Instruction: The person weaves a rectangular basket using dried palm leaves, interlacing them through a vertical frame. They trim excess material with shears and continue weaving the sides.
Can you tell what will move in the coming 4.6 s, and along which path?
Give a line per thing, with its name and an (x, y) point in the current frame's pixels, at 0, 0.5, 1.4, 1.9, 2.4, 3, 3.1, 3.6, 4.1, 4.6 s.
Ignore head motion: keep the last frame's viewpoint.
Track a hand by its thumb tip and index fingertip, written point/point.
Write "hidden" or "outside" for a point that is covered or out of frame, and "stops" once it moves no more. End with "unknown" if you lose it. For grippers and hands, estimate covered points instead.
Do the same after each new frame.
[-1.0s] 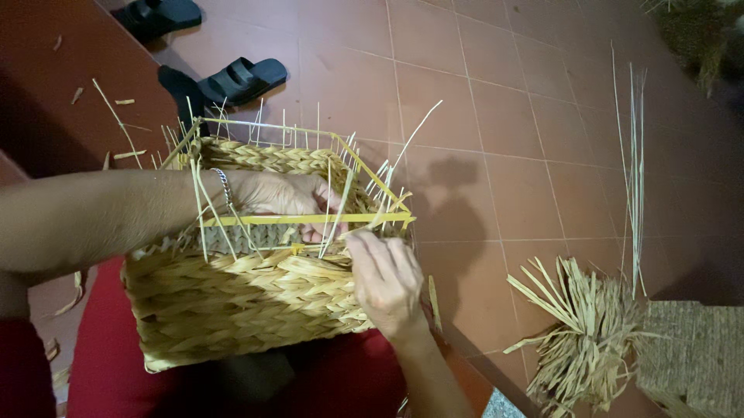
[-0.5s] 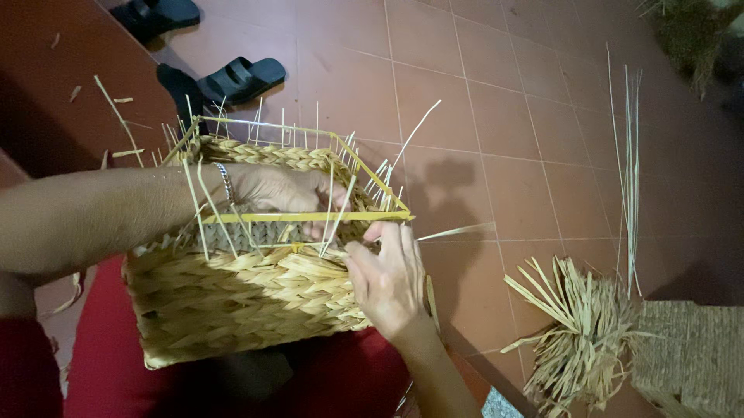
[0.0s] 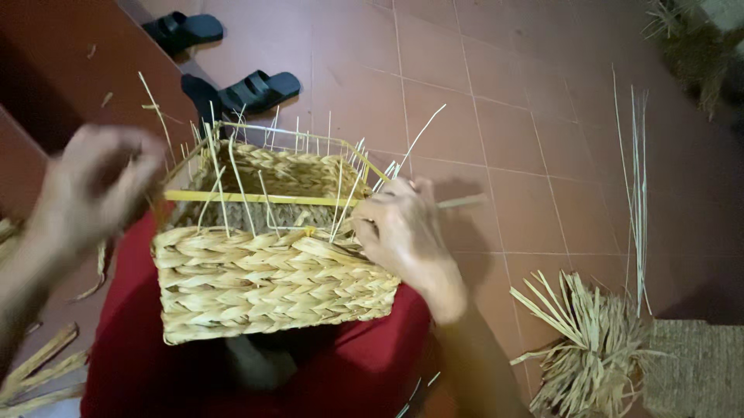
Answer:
rectangular woven basket: (274, 244) (277, 242) (255, 243) (254, 240) (238, 276) (216, 293) (221, 292) (232, 291) (225, 288) (213, 293)
dried palm leaf strand: (389, 211) (341, 188) (302, 190) (285, 179) (309, 215) (279, 255) (280, 267) (288, 287) (280, 324) (328, 259)
left hand: (164, 169)/(166, 154) (170, 212)/(161, 170) (147, 184)/(138, 138) (133, 180)/(130, 137) (111, 186)/(108, 147) (260, 301)/(257, 284) (279, 295)/(267, 281) (298, 303)/(294, 266) (302, 333)/(345, 291) (314, 400)/(365, 387)
right hand: (356, 221)/(355, 228) (347, 174)/(338, 169) (314, 150)/(311, 154) (265, 144)/(289, 147) (318, 170)/(322, 171) (292, 222)/(293, 220) (295, 241)/(295, 238) (291, 259)/(290, 247) (312, 305)/(287, 297) (339, 373)/(319, 363)

